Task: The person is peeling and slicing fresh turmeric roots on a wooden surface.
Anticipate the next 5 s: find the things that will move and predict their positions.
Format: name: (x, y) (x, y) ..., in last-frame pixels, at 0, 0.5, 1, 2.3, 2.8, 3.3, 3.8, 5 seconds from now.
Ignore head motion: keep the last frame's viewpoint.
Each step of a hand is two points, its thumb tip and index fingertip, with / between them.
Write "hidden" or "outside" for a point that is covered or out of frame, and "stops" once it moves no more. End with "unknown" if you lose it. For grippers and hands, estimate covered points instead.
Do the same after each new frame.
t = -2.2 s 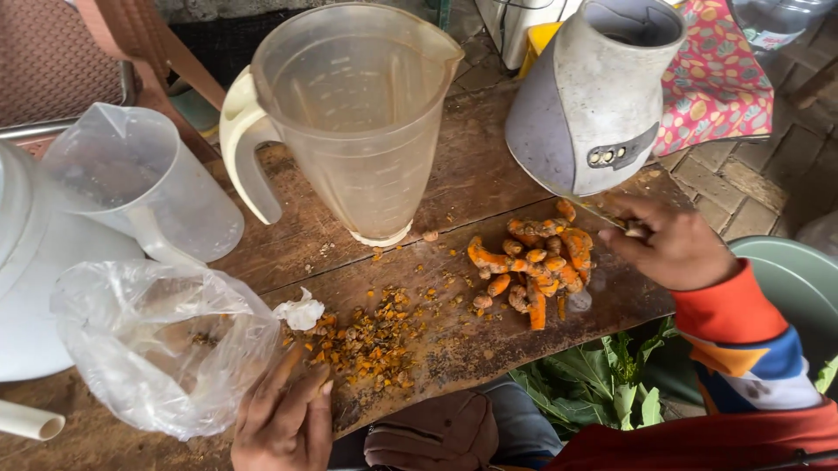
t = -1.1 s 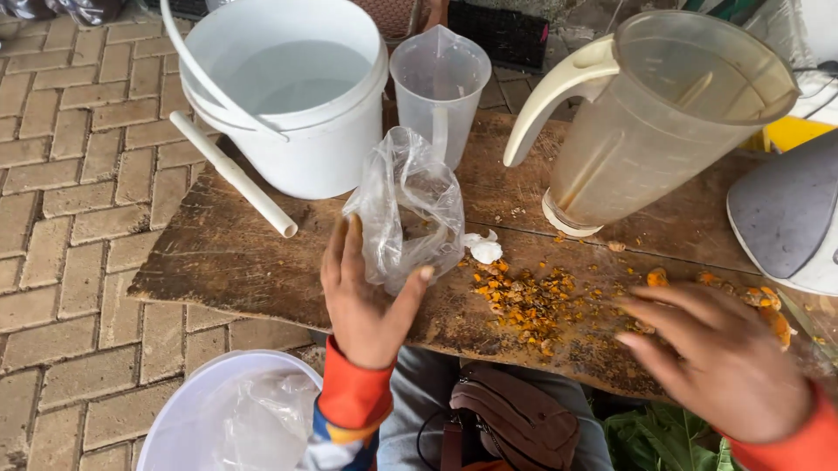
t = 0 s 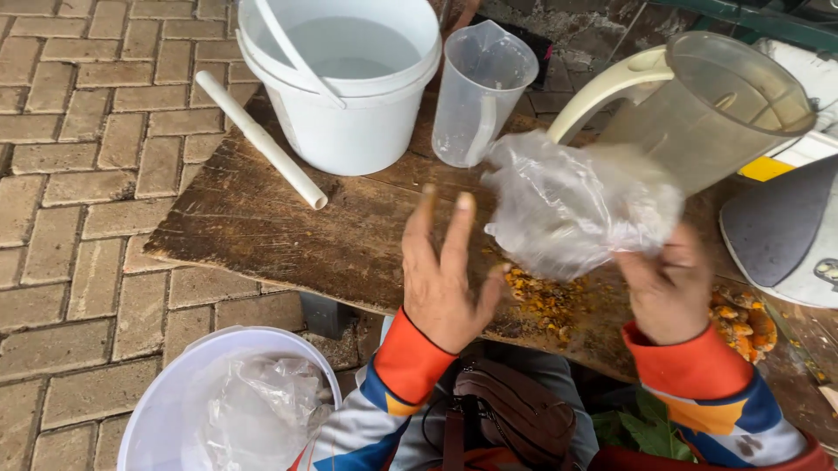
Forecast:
small clear plastic bag: (576, 205) (600, 228) (392, 237) (370, 259) (364, 269) (335, 278) (383, 281) (530, 295)
pile of turmeric peelings: (547, 298) (547, 298) (547, 298) (533, 288) (538, 289) (543, 290) (524, 258) hidden
left hand: (494, 263)/(454, 196) (545, 221)/(560, 200) (391, 249)/(395, 220) (351, 277)/(354, 245) (330, 283)/(336, 249) (304, 290)/(317, 250) (351, 288)/(372, 255) (504, 233)/(500, 230)
right hand: (607, 247)/(607, 217) (670, 319)/(716, 275) (631, 315)/(643, 276) (559, 281)/(592, 239) (573, 262)/(559, 226) (573, 353)/(589, 252) (511, 275)/(531, 206) (575, 260)/(583, 248)

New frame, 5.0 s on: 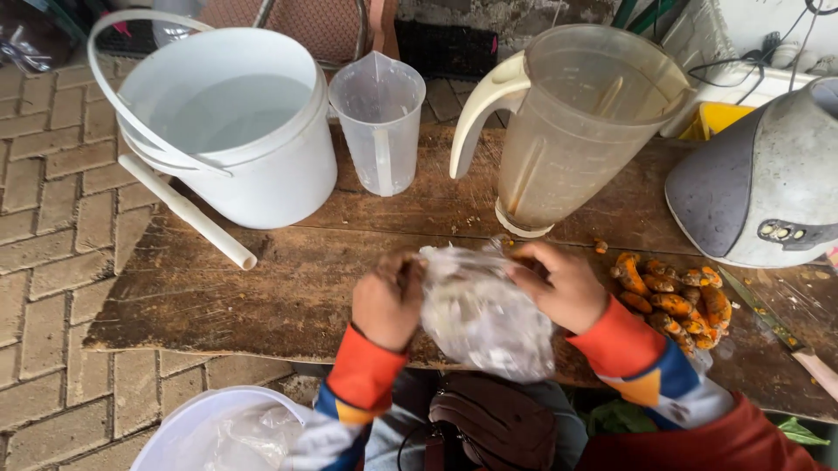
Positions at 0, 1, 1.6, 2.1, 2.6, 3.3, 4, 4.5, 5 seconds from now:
small clear plastic bag: (484, 311) (556, 266) (499, 295) (444, 273) (442, 279) (498, 224) (449, 249) (360, 257) (382, 268)
pile of turmeric peelings: hidden (449, 293) (449, 293) (447, 289) (450, 292) (504, 245) (484, 256) (403, 277) (401, 284)
crumpled white tissue: (430, 260) (430, 260) (430, 260) (400, 265) (427, 251) (474, 229) hidden hidden hidden
left hand: (424, 267)/(420, 263) (499, 328)/(514, 314) (367, 322)/(344, 295) (328, 327)/(291, 296) (317, 328)/(288, 298) (406, 240)/(427, 225) (398, 241)/(401, 227) (297, 240)/(320, 228) (432, 365)/(365, 251)
right hand: (510, 274)/(517, 259) (482, 294)/(477, 267) (508, 352)/(510, 336) (526, 388)/(533, 374) (452, 268)/(466, 261) (503, 198)/(486, 187) (476, 195)/(434, 194) (513, 280)/(499, 256) (491, 300)/(485, 290)

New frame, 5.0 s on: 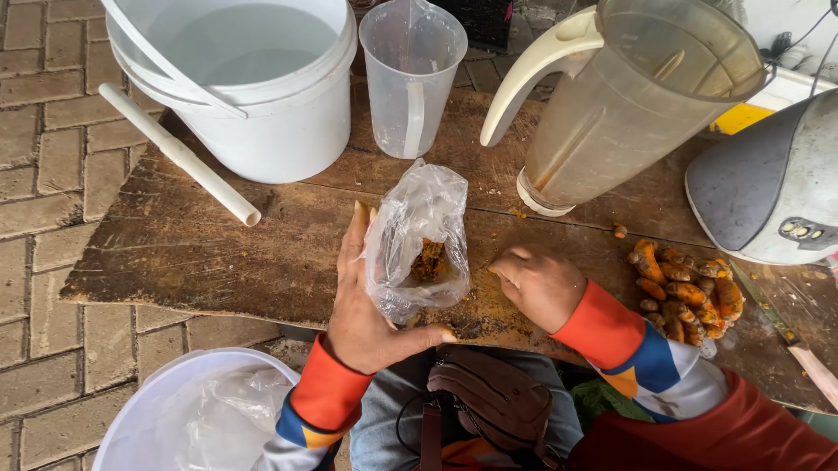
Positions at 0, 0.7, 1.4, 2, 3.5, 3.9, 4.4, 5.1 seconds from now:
kitchen knife with pale pink handle: (786, 334) (786, 334) (786, 334) (786, 334) (786, 334) (786, 334) (784, 310) (810, 343)
small clear plastic bag: (416, 242) (374, 234) (388, 228) (405, 206) (286, 232) stops
pile of turmeric peelings: (428, 260) (399, 265) (394, 267) (411, 229) (279, 237) stops
left hand: (451, 347)/(385, 220) (341, 273)/(358, 265) (378, 291)/(344, 249) (391, 292)/(364, 251) (358, 304)/(285, 283) (463, 290)/(471, 275) (490, 293)/(485, 276) (488, 293)/(479, 276)
right hand: (503, 280)/(497, 269) (542, 226)/(524, 212) (450, 289)/(427, 262) (444, 262)/(422, 246) (642, 339)/(737, 268) (676, 338)/(776, 277) (776, 326)/(788, 314) (828, 366)/(830, 356)

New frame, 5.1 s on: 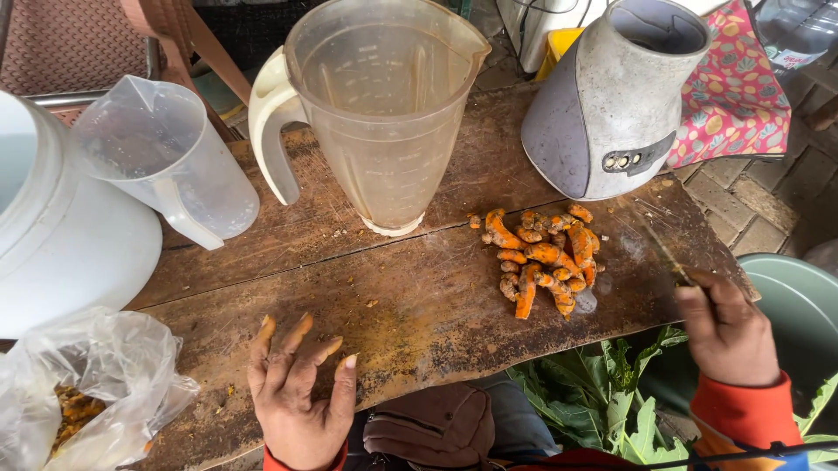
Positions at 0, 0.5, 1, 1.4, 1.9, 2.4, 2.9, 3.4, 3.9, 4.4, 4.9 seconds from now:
kitchen knife with pale pink handle: (678, 271) (616, 267) (637, 228) (628, 264) (637, 285) (636, 278) (574, 295) (540, 300) (509, 298) (541, 316) (453, 383)
peeled orange turmeric root: (526, 292) (526, 292) (526, 292) (526, 292) (534, 296) (523, 290) (506, 308) (451, 332) (375, 367) (384, 361) (419, 367)
knobbly orange turmeric root: (559, 293) (559, 293) (559, 293) (559, 293) (559, 293) (559, 293) (559, 293) (517, 314) (455, 313) stops
left hand: (347, 358)/(332, 344) (355, 358)/(339, 338) (358, 368)/(339, 347) (419, 350)/(405, 326) (549, 317)/(526, 292) (515, 315)/(509, 300) (500, 322)/(492, 273) (431, 347)/(421, 325) (333, 398)/(337, 370) (373, 386)/(352, 361) (401, 398)/(407, 364)
right hand: (698, 288)/(699, 277) (604, 290)/(620, 279) (641, 265)/(646, 262) (633, 292)/(647, 293) (621, 307)/(642, 279) (622, 312)/(640, 277) (564, 322)/(594, 299) (546, 323)/(560, 308) (519, 322)/(523, 284) (571, 354)/(581, 333) (498, 412)/(496, 375)

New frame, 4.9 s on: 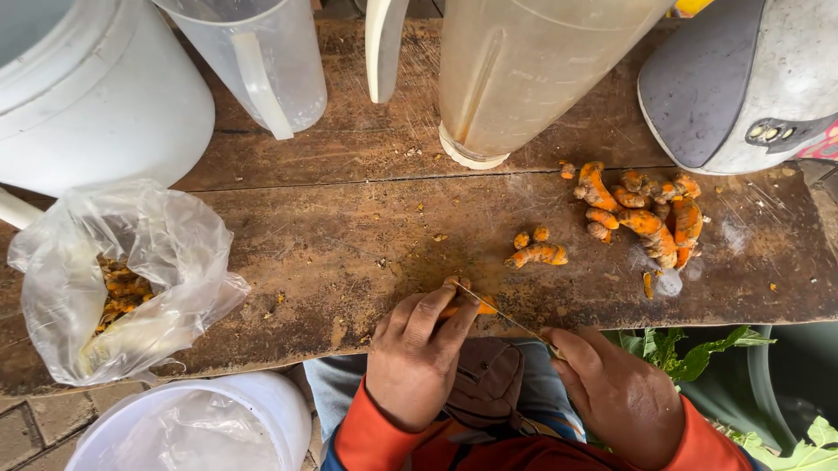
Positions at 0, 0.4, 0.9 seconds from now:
kitchen knife with pale pink handle: (521, 327) (524, 332) (507, 308)
right hand: (551, 365)/(559, 328) (554, 375)/(566, 346) (541, 351)/(562, 342)

